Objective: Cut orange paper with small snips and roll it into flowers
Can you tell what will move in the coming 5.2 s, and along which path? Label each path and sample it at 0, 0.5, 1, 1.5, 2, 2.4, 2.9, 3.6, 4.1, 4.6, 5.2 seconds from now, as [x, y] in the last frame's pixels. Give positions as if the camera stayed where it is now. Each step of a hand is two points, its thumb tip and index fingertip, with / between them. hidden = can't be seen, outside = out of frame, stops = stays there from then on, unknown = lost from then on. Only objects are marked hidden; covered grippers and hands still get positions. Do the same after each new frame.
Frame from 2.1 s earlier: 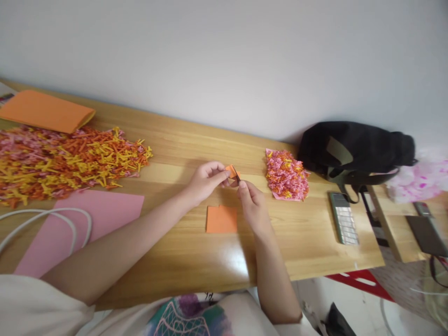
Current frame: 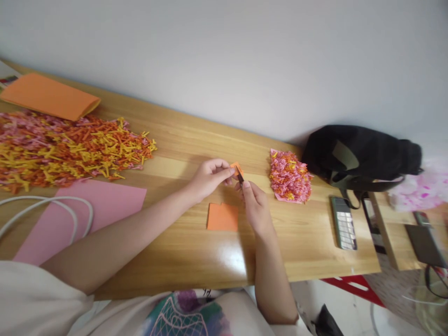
small thread snips: [242, 182] [242, 182] [243, 183] [242, 182] [245, 184] [262, 178] [248, 178] [260, 175] [259, 176] [236, 182] [234, 178]
left hand: [239, 170]/[233, 175] [240, 171]/[234, 177] [239, 171]/[235, 176] [239, 172]/[235, 177] [239, 171]/[237, 176] [233, 169]/[232, 172] [216, 178]/[229, 176] [235, 176]/[233, 182] [236, 174]/[232, 183] [230, 166]/[228, 176] [231, 168]/[228, 179]
right hand: [244, 181]/[236, 192] [244, 181]/[236, 193] [246, 180]/[236, 193] [244, 181]/[238, 194] [248, 180]/[240, 195] [250, 177]/[248, 186] [236, 181]/[239, 175] [241, 175]/[242, 179] [241, 174]/[241, 180] [243, 177]/[229, 193] [239, 178]/[227, 194]

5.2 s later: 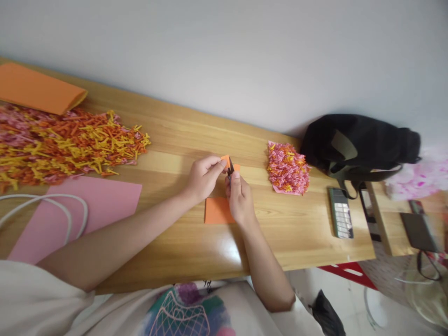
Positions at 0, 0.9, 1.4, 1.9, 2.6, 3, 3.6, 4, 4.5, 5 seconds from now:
small thread snips: [231, 171] [230, 171] [230, 171] [230, 172] [230, 171] [230, 171] [236, 168] [246, 170] [248, 165] [248, 165]
small orange paper piece: [225, 161] [224, 160] [224, 161] [223, 161] [224, 161] [224, 161] [224, 161] [226, 168] [237, 177] [240, 174]
left hand: [227, 161]/[225, 172] [227, 159]/[224, 171] [226, 160]/[225, 172] [226, 159]/[225, 171] [226, 161]/[225, 172] [227, 160]/[225, 173] [227, 159]/[224, 171] [226, 170]/[218, 178] [235, 179]/[229, 185] [239, 181]/[238, 184]
right hand: [236, 171]/[225, 187] [235, 171]/[225, 188] [235, 170]/[224, 188] [235, 170]/[224, 188] [236, 170]/[225, 188] [235, 170]/[224, 187] [240, 169]/[232, 184] [243, 178]/[247, 168] [241, 173]/[239, 177] [248, 170]/[246, 173]

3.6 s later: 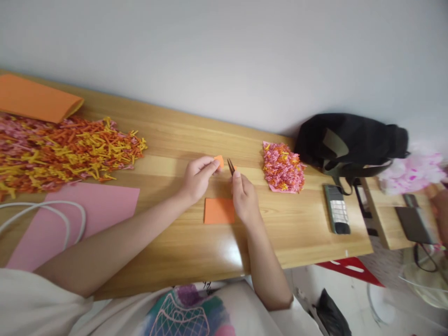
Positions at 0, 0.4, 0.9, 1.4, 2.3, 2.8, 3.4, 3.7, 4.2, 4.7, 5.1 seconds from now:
small thread snips: [232, 169] [242, 170] [242, 166] stops
small orange paper piece: [219, 162] [222, 169] [233, 178] [236, 175] [233, 178] [235, 183] [235, 184] [235, 183] stops
left hand: [222, 160]/[220, 173] [222, 171]/[214, 179] [231, 179]/[226, 186] [235, 182]/[234, 185] [229, 176]/[226, 184] [234, 184]/[231, 191] [236, 182]/[229, 194] [236, 182]/[230, 194] [233, 179]/[229, 188] [233, 180]/[227, 190] [232, 175]/[228, 186]
right hand: [236, 170]/[229, 184] [240, 178]/[243, 169] [237, 174]/[235, 178] [243, 170]/[242, 174] [235, 174]/[234, 179] stops

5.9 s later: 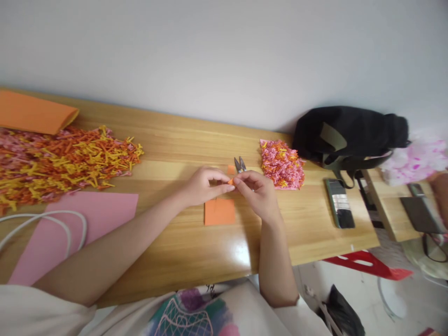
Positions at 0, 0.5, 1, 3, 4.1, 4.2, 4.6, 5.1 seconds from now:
small orange paper piece: [232, 182] [231, 182] [232, 182] [233, 175] [243, 187] stops
left hand: [235, 186]/[232, 191] [234, 187]/[232, 191] [233, 186]/[231, 192] [241, 180]/[232, 176] [247, 192]/[240, 189] stops

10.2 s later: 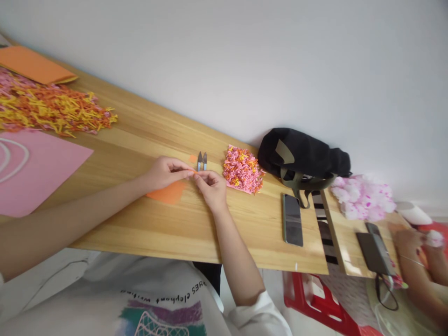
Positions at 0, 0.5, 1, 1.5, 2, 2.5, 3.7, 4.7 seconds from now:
left hand: [195, 174]/[194, 174] [194, 174]/[193, 174] [194, 173]/[192, 174] [192, 175]/[192, 174] [193, 175]/[191, 174] [194, 179]/[193, 175] [193, 175]/[190, 180] [192, 179]/[188, 181]

